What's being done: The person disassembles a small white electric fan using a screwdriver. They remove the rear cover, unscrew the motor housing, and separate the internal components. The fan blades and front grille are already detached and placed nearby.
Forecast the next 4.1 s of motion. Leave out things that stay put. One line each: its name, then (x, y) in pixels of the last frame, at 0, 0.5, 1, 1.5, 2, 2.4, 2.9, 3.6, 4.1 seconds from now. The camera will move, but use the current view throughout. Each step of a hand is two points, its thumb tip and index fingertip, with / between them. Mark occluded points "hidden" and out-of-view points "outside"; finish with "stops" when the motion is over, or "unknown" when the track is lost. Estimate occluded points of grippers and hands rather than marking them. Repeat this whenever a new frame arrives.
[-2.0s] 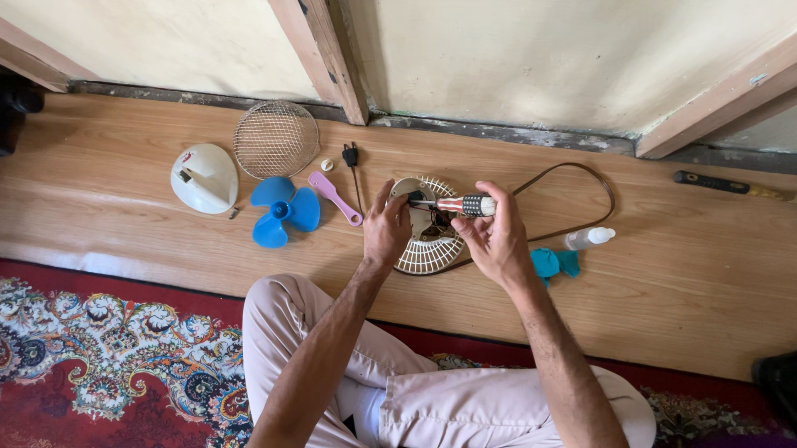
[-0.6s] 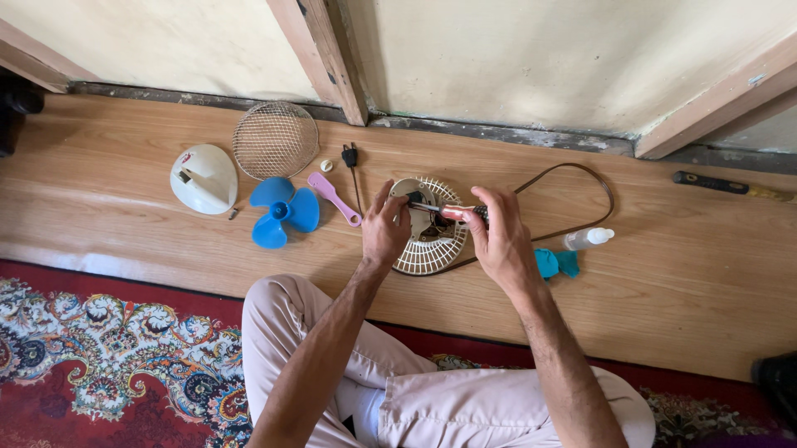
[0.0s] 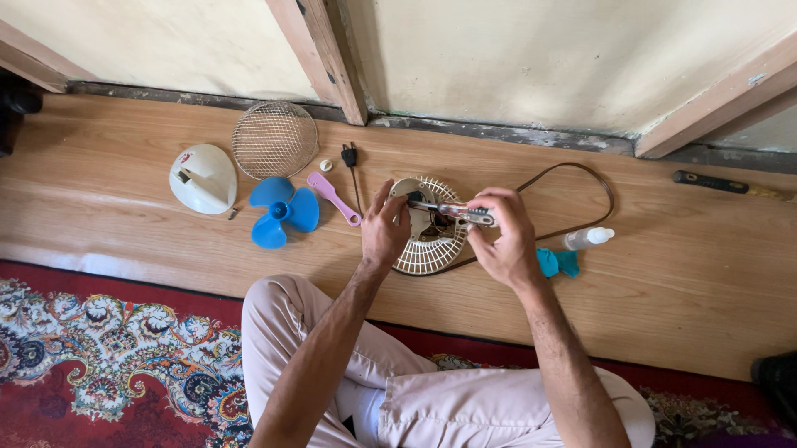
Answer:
screwdriver with stars-and-stripes handle: (458, 212) (489, 194) (535, 184) (555, 182) (555, 179) (554, 179) (533, 185) (487, 195) (490, 193)
left hand: (404, 206)/(403, 199) (406, 207)/(402, 200) (467, 194)/(465, 187) (476, 187)/(479, 190) (480, 190)/(484, 190) (474, 188)/(479, 191) (438, 186)/(443, 171) (401, 221)/(422, 202) (399, 214)/(418, 203)
right hand: (471, 224)/(472, 207) (504, 209)/(517, 188) (561, 184)/(578, 175) (575, 184)/(589, 183) (574, 181)/(587, 181) (577, 181)/(588, 181) (568, 177)/(565, 178) (505, 187)/(511, 180) (515, 185)/(518, 179)

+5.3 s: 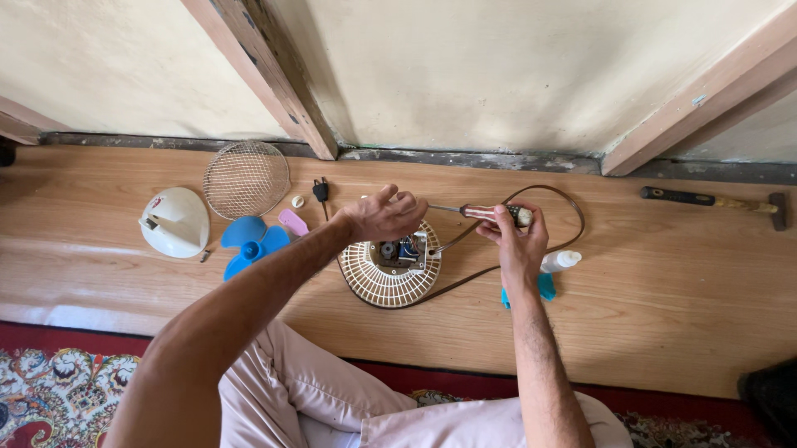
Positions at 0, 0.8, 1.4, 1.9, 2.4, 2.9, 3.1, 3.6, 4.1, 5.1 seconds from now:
screwdriver with stars-and-stripes handle: (479, 213) (478, 211) (471, 210) (465, 215) (464, 239) (466, 243) (473, 245) (465, 244) (460, 246) (472, 246)
white plastic motor cover: (391, 214) (407, 209) (401, 212) (400, 215) (396, 213) (409, 213) (418, 216) (419, 212) (410, 213) (394, 217)
left hand: (400, 213)/(412, 215) (374, 232)/(415, 217) (395, 220)/(393, 206) (405, 221)/(390, 208) (403, 218)/(398, 205) (411, 217)/(403, 202) (417, 223)/(411, 205) (421, 208)/(408, 200) (421, 225)/(393, 207) (393, 226)/(384, 219)
right hand: (500, 208)/(508, 204) (499, 210)/(507, 207) (497, 217)/(504, 212) (495, 224)/(490, 217) (496, 249)/(490, 239) (493, 253)/(489, 245) (499, 253)/(497, 245) (480, 255)/(484, 242) (478, 252)/(481, 240) (503, 249)/(498, 243)

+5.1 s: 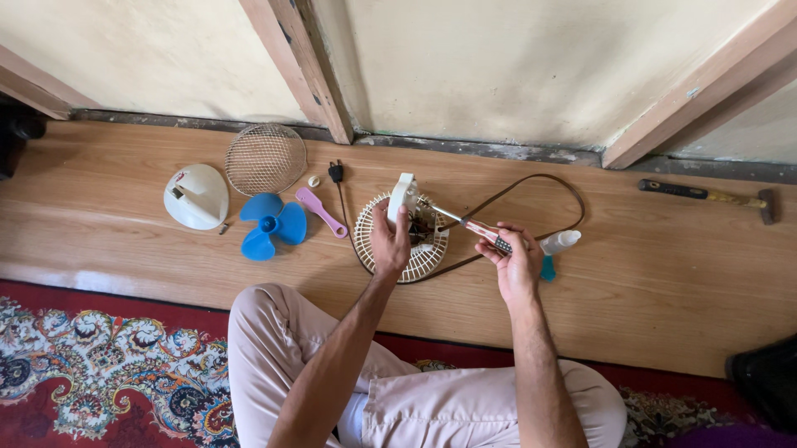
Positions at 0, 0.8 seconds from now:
screwdriver with stars-and-stripes handle: (476, 228) (454, 239)
right hand: (505, 231)/(500, 225) (479, 235)/(475, 233)

